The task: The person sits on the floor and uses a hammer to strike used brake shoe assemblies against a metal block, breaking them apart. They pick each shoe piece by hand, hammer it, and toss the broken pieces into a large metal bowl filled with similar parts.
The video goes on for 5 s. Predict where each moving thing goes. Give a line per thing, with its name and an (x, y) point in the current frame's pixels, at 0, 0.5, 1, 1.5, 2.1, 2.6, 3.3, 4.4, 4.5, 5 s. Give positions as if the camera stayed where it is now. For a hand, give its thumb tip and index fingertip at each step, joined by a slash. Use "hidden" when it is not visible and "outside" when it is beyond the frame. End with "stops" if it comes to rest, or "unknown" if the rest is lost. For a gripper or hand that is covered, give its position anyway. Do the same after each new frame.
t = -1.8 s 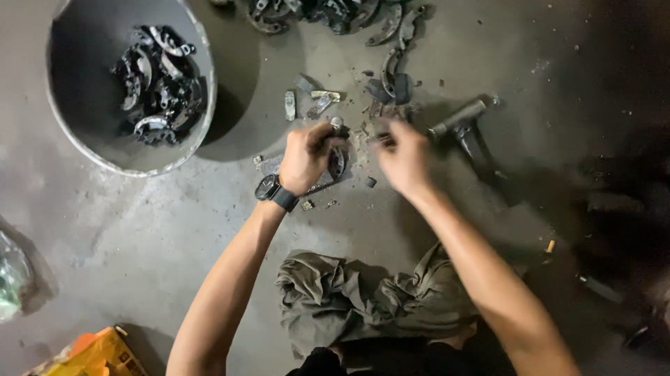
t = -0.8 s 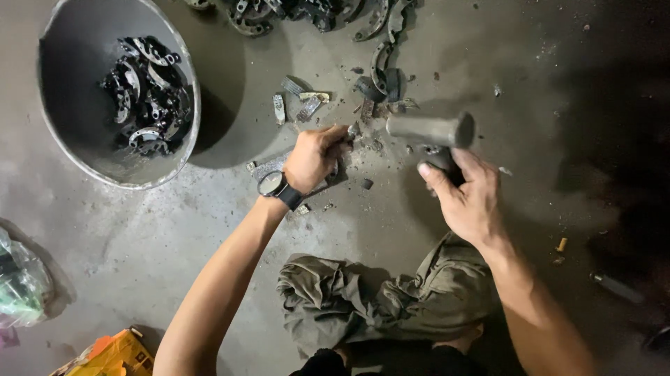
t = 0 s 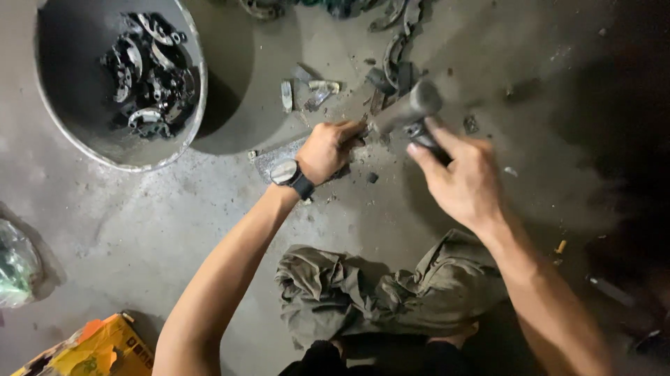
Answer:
metal hammer with pipe handle: (419, 129) (427, 130) (437, 146) (418, 146) (411, 148) (367, 99) (471, 146) (450, 147) (450, 149) (440, 149)
steel chisel: (363, 131) (341, 133) (323, 132) (327, 132) (336, 127) (338, 127) (358, 214) (345, 230) stops
rectangular metal block: (298, 163) (298, 163) (298, 163) (298, 163) (298, 163) (298, 163) (298, 163) (298, 163) (298, 163) (300, 180)
curved brake shoe: (342, 167) (342, 167) (342, 167) (342, 167) (342, 167) (342, 167) (342, 167) (189, 166) (112, 114) hidden
left hand: (351, 146)/(365, 128) (340, 146)/(342, 137) (323, 144)/(323, 129) (325, 144)/(327, 130) (338, 141)/(333, 129) (337, 139)/(339, 127) (339, 206)/(335, 195) (193, 185)/(187, 170) (178, 185)/(155, 167) (281, 226)/(257, 177)
right hand: (417, 151)/(417, 135) (418, 153)/(431, 119) (437, 164)/(446, 132) (413, 164)/(418, 136) (405, 167)/(408, 134) (377, 119)/(373, 90) (463, 160)/(482, 131) (447, 164)/(454, 143) (447, 163)/(454, 144) (439, 163)/(448, 142)

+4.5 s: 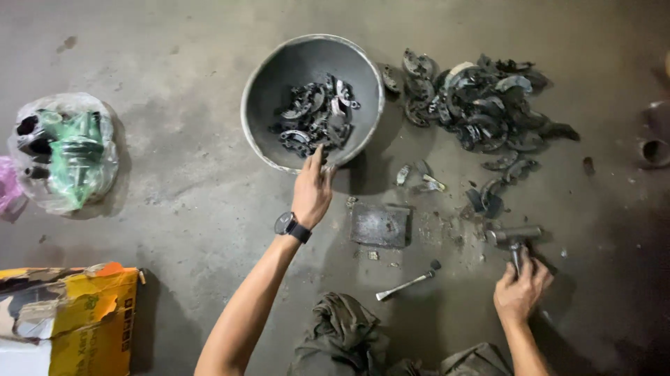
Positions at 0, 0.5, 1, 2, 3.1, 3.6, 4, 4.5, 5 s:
metal hammer with pipe handle: (518, 253) (516, 248) (522, 251) (519, 244) (462, 228) (448, 225) (465, 219) (494, 214) (469, 238)
rectangular metal block: (380, 226) (383, 222) (419, 216) stops
curved brake shoe: (489, 191) (489, 191) (489, 191) (460, 204) (416, 210) (415, 207) (417, 208) (407, 217) (405, 224)
left hand: (335, 172)/(328, 152) (361, 247)/(368, 200) (435, 231)/(438, 195) (454, 203)/(461, 207) (404, 214)/(398, 206) (419, 225)/(412, 218) (416, 226)/(410, 219) (392, 229)/(393, 225) (386, 231)/(392, 242)
right hand: (510, 263)/(523, 251) (511, 258)/(526, 245) (517, 261)/(536, 252) (510, 257)/(530, 247) (455, 241)/(468, 223) (442, 237)/(443, 237) (454, 225)/(456, 213) (484, 224)/(491, 208) (460, 243)/(463, 235)

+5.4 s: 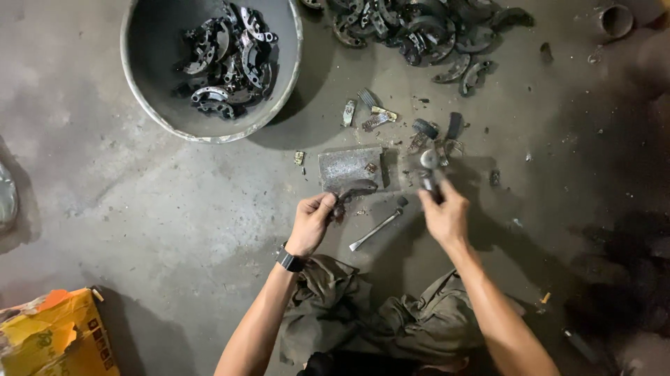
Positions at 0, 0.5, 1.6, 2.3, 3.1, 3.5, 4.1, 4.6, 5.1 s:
metal hammer with pipe handle: (431, 180) (469, 182) (469, 182) (475, 186) (504, 167) (500, 160) (486, 190) stops
steel chisel: (376, 230) (376, 230) (413, 141) (428, 149) (436, 152) (434, 151) (425, 156) (424, 154) (428, 158)
curved brake shoe: (354, 190) (406, 197) (461, 168) stops
left hand: (332, 197)/(340, 210) (381, 194)/(378, 192) (407, 148)/(416, 129) (418, 161)/(421, 152) (415, 162)/(432, 153) (419, 162)/(426, 156) (407, 162)/(415, 156) (410, 165)/(413, 159) (416, 166)/(421, 159)
right hand: (423, 191)/(430, 172) (410, 205)/(404, 183) (472, 187)/(502, 173) (470, 192)/(467, 187) (498, 179)/(497, 171) (490, 167)/(487, 157) (478, 198)/(478, 188) (482, 201)/(485, 186) (480, 201)/(480, 192)

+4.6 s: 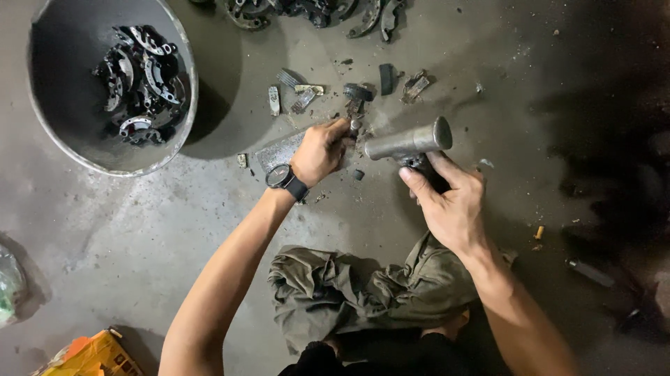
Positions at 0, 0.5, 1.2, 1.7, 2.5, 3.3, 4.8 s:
metal hammer with pipe handle: (415, 160) (413, 160) (408, 159) (409, 163) (414, 138) (415, 164) (407, 160)
steel chisel: (353, 127) (356, 132) (352, 137) (357, 140) (367, 139) (363, 144) (353, 138)
left hand: (345, 142)/(344, 136) (349, 143)/(350, 135) (338, 148)/(353, 132) (345, 151)/(356, 138) (345, 152)/(370, 131) (345, 160)/(357, 144) (349, 147)/(350, 138)
right hand: (405, 173)/(410, 152) (403, 173)/(406, 160) (399, 170)/(402, 155) (400, 174)/(405, 161) (412, 150)/(418, 136) (405, 173)/(409, 163) (398, 168)/(401, 153)

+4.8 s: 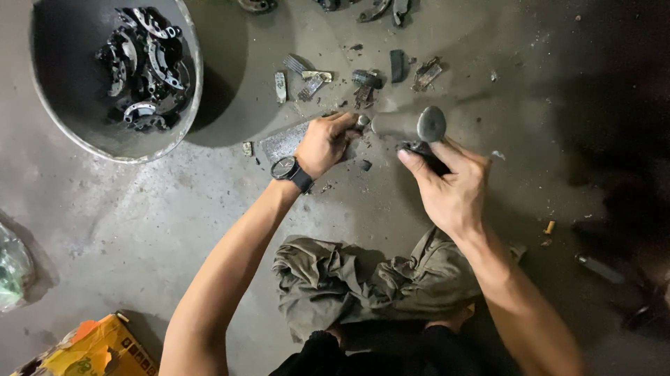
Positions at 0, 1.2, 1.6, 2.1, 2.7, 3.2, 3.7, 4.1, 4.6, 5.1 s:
metal hammer with pipe handle: (415, 145) (417, 153) (414, 154) (436, 148) (456, 114) (452, 106) (456, 107) (454, 109) stops
steel chisel: (359, 124) (367, 134) (370, 132) (362, 137) (367, 194) stops
rectangular metal block: (298, 148) (298, 148) (298, 148) (298, 148) (298, 148) (298, 148) (298, 148) (298, 148) (311, 159) (327, 147)
curved brake shoe: (335, 119) (335, 119) (335, 119) (335, 119) (348, 122) (351, 160) (293, 165) (138, 87) stops
left hand: (355, 133)/(356, 124) (352, 144)/(366, 130) (349, 147)/(371, 132) (350, 158)/(359, 146) (347, 142)/(339, 136) (342, 192)/(338, 176) (289, 179)/(287, 178) (244, 183)/(215, 162) (299, 197)/(275, 149) (354, 81)/(349, 60)
right hand: (405, 153)/(409, 137) (405, 162)/(412, 142) (411, 164)/(413, 155) (426, 161)/(431, 157) (450, 127)/(459, 105) (449, 123)/(455, 97) (453, 124)/(462, 103) (448, 126)/(458, 101) (449, 122)/(461, 96) (451, 125)/(461, 104)

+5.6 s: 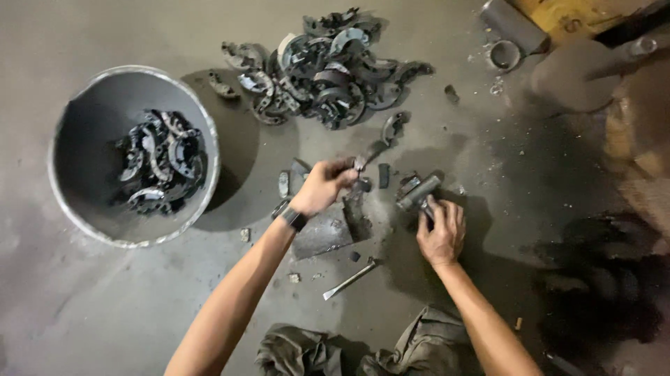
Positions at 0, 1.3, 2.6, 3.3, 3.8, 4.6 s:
metal hammer with pipe handle: (425, 206) (280, 226) (317, 218) (374, 222) (396, 205) (448, 211)
steel chisel: (351, 279) (351, 279) (351, 279) (351, 279) (351, 279) (356, 255)
curved brake shoe: (364, 158) (282, 223) (290, 227) (291, 225) (276, 231) (386, 216)
left hand: (355, 174)/(359, 166) (292, 233)/(287, 220) (293, 232)/(287, 223) (289, 233)/(282, 224) (279, 235)/(268, 226) (351, 276)/(344, 254)
right hand: (422, 213)/(429, 196) (282, 230)/(282, 215) (309, 233)/(315, 222) (366, 215)/(365, 217) (391, 212)/(400, 192) (380, 224)/(385, 216)

